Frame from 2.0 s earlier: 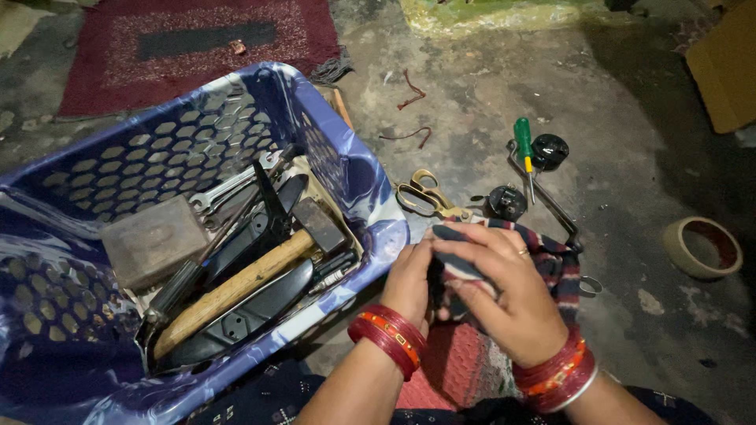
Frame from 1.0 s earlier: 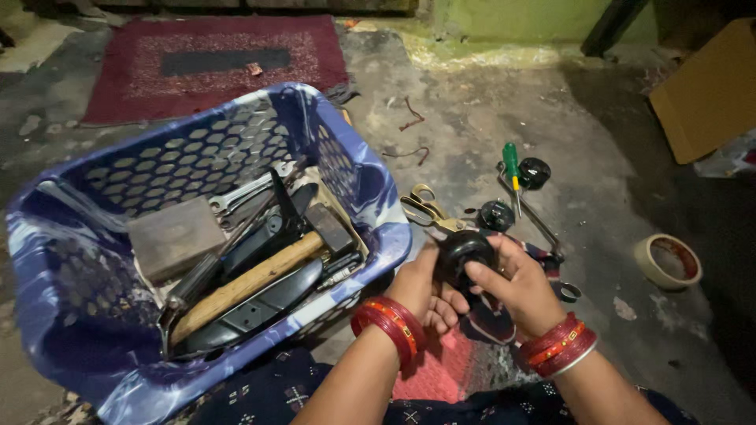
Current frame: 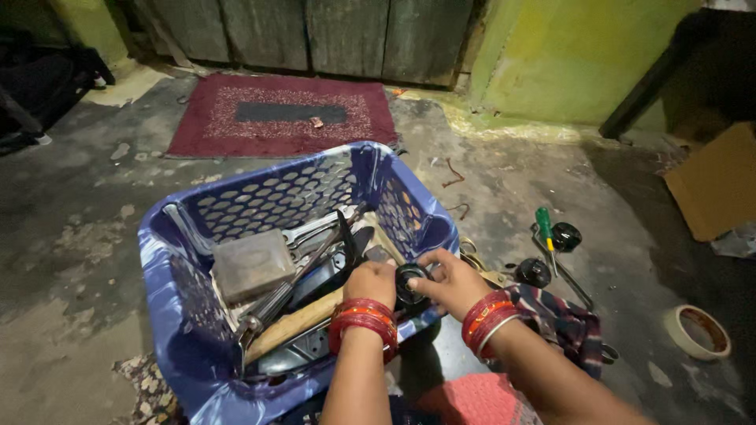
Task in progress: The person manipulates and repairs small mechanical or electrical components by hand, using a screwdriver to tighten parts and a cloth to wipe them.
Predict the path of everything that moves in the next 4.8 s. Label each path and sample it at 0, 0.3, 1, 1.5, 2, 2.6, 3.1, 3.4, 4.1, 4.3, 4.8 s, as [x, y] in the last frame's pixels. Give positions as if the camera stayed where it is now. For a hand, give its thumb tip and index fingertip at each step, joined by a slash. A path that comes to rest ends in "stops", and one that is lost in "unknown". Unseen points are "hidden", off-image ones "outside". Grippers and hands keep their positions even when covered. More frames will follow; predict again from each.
black bicycle bell with brass center: [411, 284] [397, 262] [371, 221] [376, 229] stops
dark striped cloth: [555, 328] [555, 328] [555, 328] [555, 328] [555, 328] [554, 346] [551, 353] [554, 375] [547, 361] [554, 361] [564, 359]
left hand: [389, 262]/[385, 271] [324, 236]/[334, 236] [332, 211]/[351, 212] [328, 210]/[346, 211] [457, 248]/[451, 256] [527, 328]/[524, 323] [525, 359]/[516, 296] [533, 358]/[512, 347] [506, 337]/[494, 335] stops
right hand: [411, 284]/[421, 266] [406, 259]/[414, 250] [380, 235]/[377, 235] [387, 247]/[385, 235] [485, 283]/[477, 264] [547, 346]/[548, 304] [548, 345]/[543, 328] [538, 337]/[531, 334] [531, 310]/[533, 284] [540, 302]/[542, 284] [528, 299]/[536, 272]

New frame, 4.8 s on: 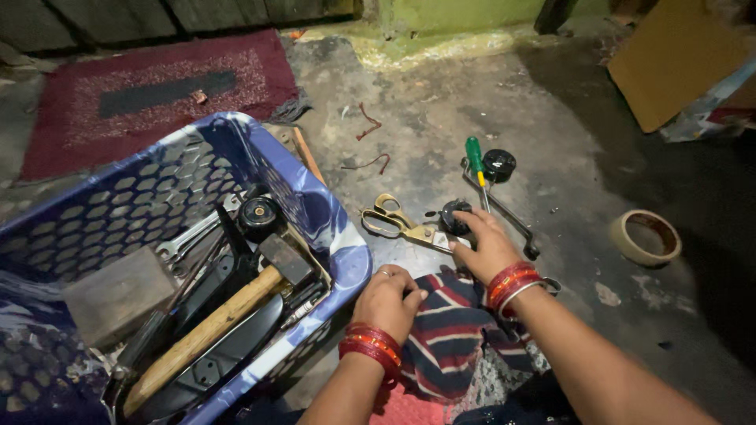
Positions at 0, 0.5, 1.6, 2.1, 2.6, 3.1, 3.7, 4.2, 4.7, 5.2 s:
black bicycle bell with lever: [455, 217] [449, 231] [422, 247] [420, 251] [415, 249] [415, 251] [400, 232] [344, 215] [327, 215] [369, 225]
dark striped cloth: [455, 333] [443, 335] [443, 335] [443, 335] [443, 335] [443, 335] [443, 335] [454, 315] [465, 333] [465, 333]
left hand: [422, 295]/[411, 295] [432, 272]/[417, 249] [416, 270]/[400, 239] [427, 265]/[404, 242] [413, 259]/[407, 243] [417, 264]/[409, 248] [390, 242]/[397, 241] [329, 216]/[344, 218] [312, 217]/[328, 218] [365, 233]/[361, 223]
right hand: [451, 246]/[456, 213] [486, 228]/[486, 213] [461, 265]/[459, 255] [444, 271]/[447, 237] [444, 274]/[445, 240] [433, 282]/[440, 239] [442, 274]/[436, 244] [457, 306]/[453, 285] [392, 262]/[378, 243] [383, 281]/[377, 281]

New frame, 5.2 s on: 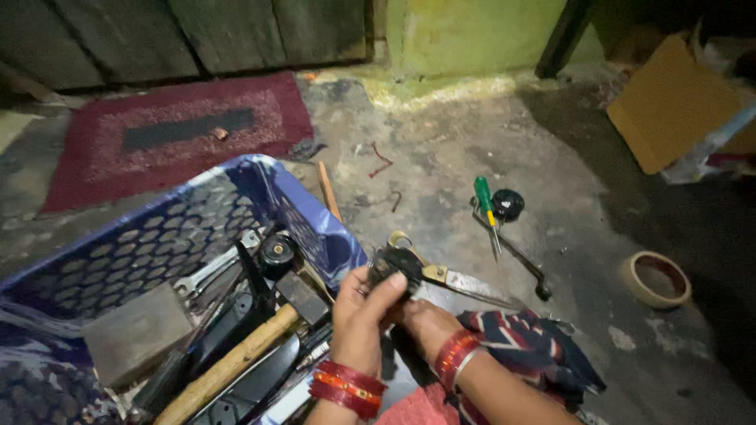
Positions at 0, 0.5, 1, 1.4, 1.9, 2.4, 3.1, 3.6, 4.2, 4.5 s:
black bicycle bell with lever: [396, 269] [448, 302] [455, 310] [461, 305] [445, 297] [453, 299] [454, 314] [451, 317] stops
left hand: [395, 279]/[389, 268] [456, 327]/[429, 278] [474, 330]/[447, 282] [483, 343]/[448, 272] [470, 319]/[431, 272] [483, 330]/[439, 278] [463, 314]/[442, 300] [460, 312]/[439, 305] stops
right hand: [405, 323]/[398, 323] [506, 321]/[491, 306] [497, 330]/[498, 318] [508, 327]/[509, 313] [501, 323]/[496, 309] [501, 324]/[497, 307] [492, 327]/[485, 286] [495, 316]/[483, 302] [483, 316]/[478, 303] [485, 319]/[482, 301]

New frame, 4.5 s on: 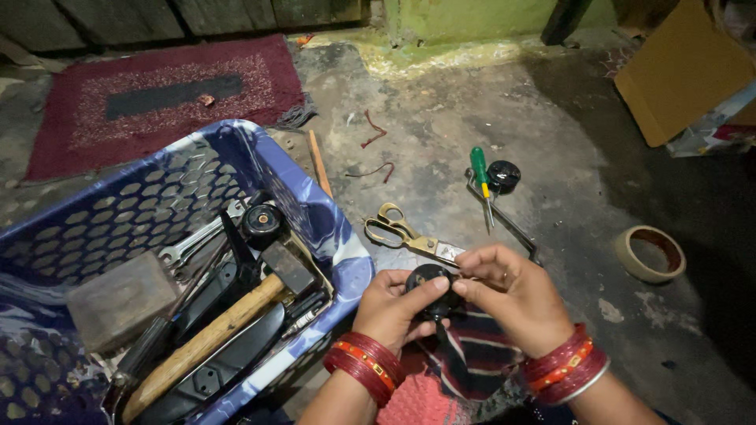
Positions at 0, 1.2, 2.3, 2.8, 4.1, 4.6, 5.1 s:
black bicycle bell with lever: [432, 290] [404, 257] [389, 271] [398, 273] [400, 273] stops
green-handled screwdriver: [483, 182] [505, 188] [418, 348] [569, 223] [539, 235] [527, 230] [535, 247]
left hand: [437, 278]/[421, 279] [408, 253]/[394, 250] [400, 274]/[377, 252] [403, 266]/[391, 257] [408, 270]/[388, 259] [412, 271]/[385, 257] [418, 277]/[392, 262]
right hand: [464, 287]/[462, 269] [524, 195]/[523, 187] [442, 346]/[428, 327] [585, 218]/[602, 182] [532, 223]/[577, 204] [525, 244]/[526, 201] [513, 249]/[516, 228]

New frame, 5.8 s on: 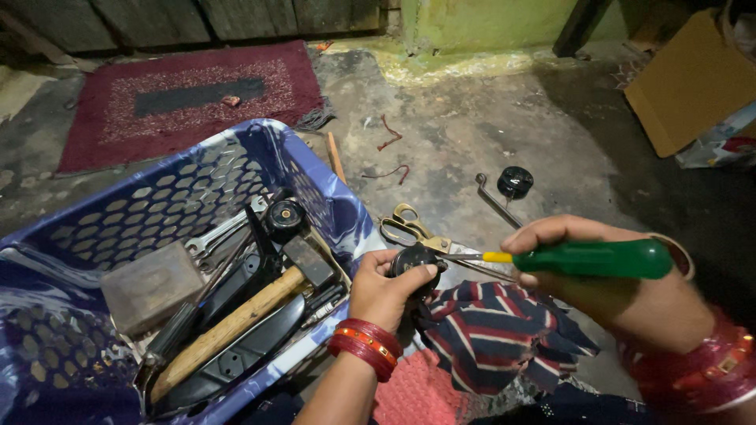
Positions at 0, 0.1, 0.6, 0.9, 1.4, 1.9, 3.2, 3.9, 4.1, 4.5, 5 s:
black bicycle bell with lever: [415, 269] [415, 270] [413, 268] [414, 269] [416, 272] [415, 274] [424, 280] [437, 282] [431, 278] [428, 283] [428, 290]
green-handled screwdriver: [549, 259] [549, 265] [542, 260] [542, 259] [537, 254] [539, 253] [545, 238] [501, 243] [566, 215] [500, 276] [550, 214]
left hand: [429, 268]/[403, 254] [429, 269]/[402, 255] [425, 267]/[402, 254] [427, 267]/[404, 256] [431, 271]/[408, 259] [430, 270]/[405, 258] [441, 275]/[415, 262] [455, 284]/[427, 265] [444, 277]/[422, 264] [430, 270]/[431, 271] [427, 268]/[435, 280]
right hand: [523, 288]/[511, 251] [529, 292]/[517, 257] [524, 290]/[512, 253] [524, 287]/[511, 251] [498, 279]/[507, 252] [509, 276]/[503, 250] [502, 259]/[504, 245] [474, 274]/[490, 251] [519, 243]/[527, 221] [475, 293]/[478, 287] [505, 246]/[501, 236]

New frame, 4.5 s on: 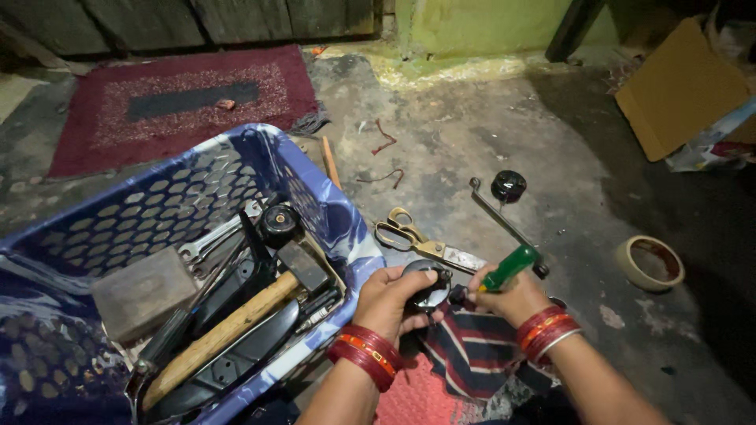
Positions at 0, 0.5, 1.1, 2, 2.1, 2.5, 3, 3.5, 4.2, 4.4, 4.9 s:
black bicycle bell with lever: [425, 286] [425, 293] [433, 293] [433, 294] [431, 293] [432, 292] [431, 292] [426, 286] [401, 267] [402, 261] [426, 263]
green-handled screwdriver: [496, 277] [545, 217] [542, 210] [530, 214] [529, 212] [514, 205] [480, 289] stops
left hand: [427, 273]/[428, 274] [424, 271]/[432, 282] [435, 275]/[433, 284] [440, 279]/[424, 280] [441, 278]/[424, 279] [442, 277]/[426, 276] [441, 280]/[418, 277] [443, 281]/[413, 273] [405, 258]/[392, 252] [402, 262]/[396, 240] [415, 275]/[426, 225]
right hand: [471, 295]/[474, 289] [500, 248]/[497, 238] [492, 250]/[491, 237] [485, 260]/[488, 237] [482, 259]/[485, 244] [476, 257]/[488, 240] [495, 310]/[505, 300] [459, 293]/[455, 278] [415, 368]/[400, 361] [413, 369]/[409, 365] [420, 325]/[418, 320]

